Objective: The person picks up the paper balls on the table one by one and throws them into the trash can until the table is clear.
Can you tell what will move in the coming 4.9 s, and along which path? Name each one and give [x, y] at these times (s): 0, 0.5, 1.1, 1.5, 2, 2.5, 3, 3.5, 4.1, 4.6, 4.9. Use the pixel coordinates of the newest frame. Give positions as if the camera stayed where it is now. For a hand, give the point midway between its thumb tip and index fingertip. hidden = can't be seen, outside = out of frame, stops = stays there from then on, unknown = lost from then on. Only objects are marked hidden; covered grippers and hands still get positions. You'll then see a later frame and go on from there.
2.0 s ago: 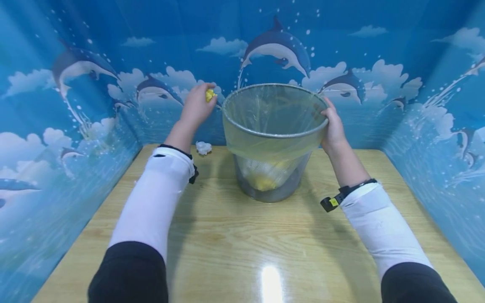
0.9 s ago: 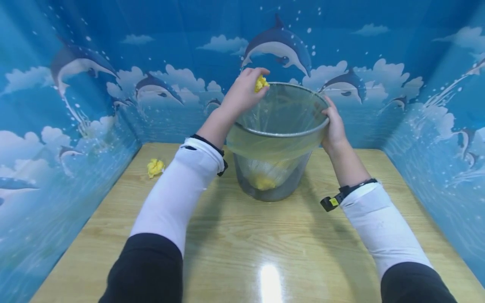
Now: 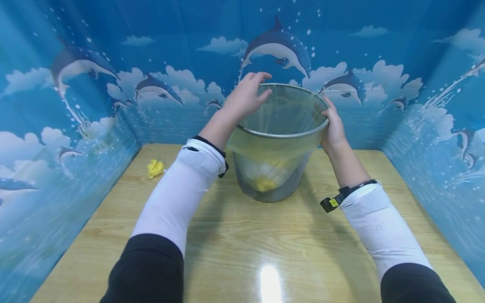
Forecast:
yellow paper ball: [155, 169] [155, 169] [155, 169] [155, 169] [155, 169] [155, 169] [155, 169] [162, 165] [167, 166] stops
left hand: [271, 83] [262, 80] [238, 76] [211, 76] [181, 98] [163, 123] [155, 148] [158, 160] [166, 165] [169, 170] [168, 170]

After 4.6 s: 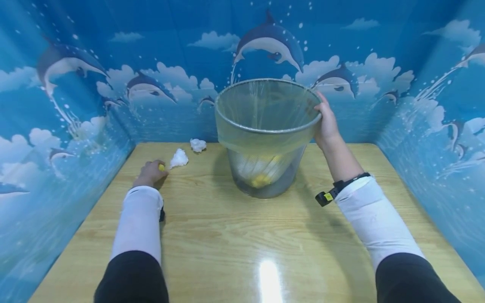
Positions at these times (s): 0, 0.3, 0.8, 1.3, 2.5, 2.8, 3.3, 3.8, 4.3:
yellow paper ball: [161, 167] [161, 168] [160, 169] [160, 167] [176, 129] [182, 108] [195, 84] [217, 72] [244, 80]
left hand: [164, 169] [163, 169] [161, 169] [161, 167] [179, 125] [185, 105] [202, 78] [228, 67] [253, 74]

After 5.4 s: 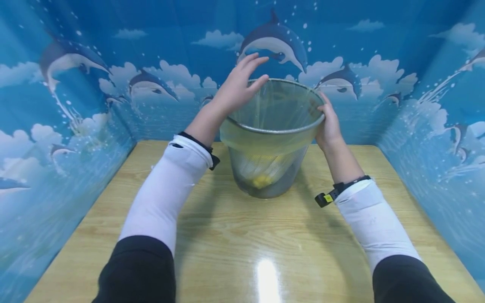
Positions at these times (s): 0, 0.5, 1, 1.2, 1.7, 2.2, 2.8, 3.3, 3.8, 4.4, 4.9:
left hand: [268, 67] [249, 65] [215, 67] [204, 72] unknown

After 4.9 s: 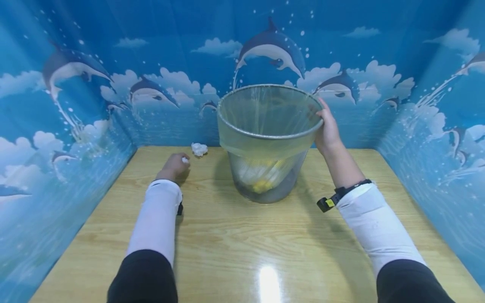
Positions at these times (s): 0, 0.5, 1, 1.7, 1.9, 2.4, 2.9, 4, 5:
white paper ball: [185, 161] [185, 145] [191, 120] [196, 87] [202, 84] [224, 80] [246, 86] hidden hidden
left hand: [187, 162] [189, 144] [195, 116] [203, 81] [210, 78] [232, 73] [256, 83] [255, 86] [201, 99]

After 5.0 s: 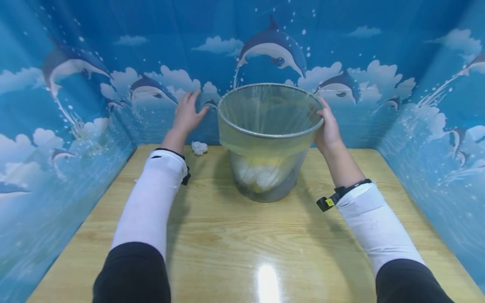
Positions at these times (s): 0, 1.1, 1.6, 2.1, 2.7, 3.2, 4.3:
white paper ball: [199, 147] [199, 147] [203, 147] [209, 144] [213, 154] [212, 156] [204, 141]
left hand: [202, 98] [195, 146] [201, 147] [208, 151] [213, 157] [210, 159] [202, 143]

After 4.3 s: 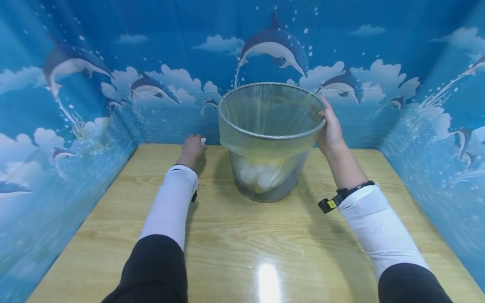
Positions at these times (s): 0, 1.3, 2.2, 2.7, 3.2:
white paper ball: [203, 141] [217, 78] [249, 76] [265, 83] hidden
left hand: [202, 142] [222, 73] [259, 73] [276, 82] unknown

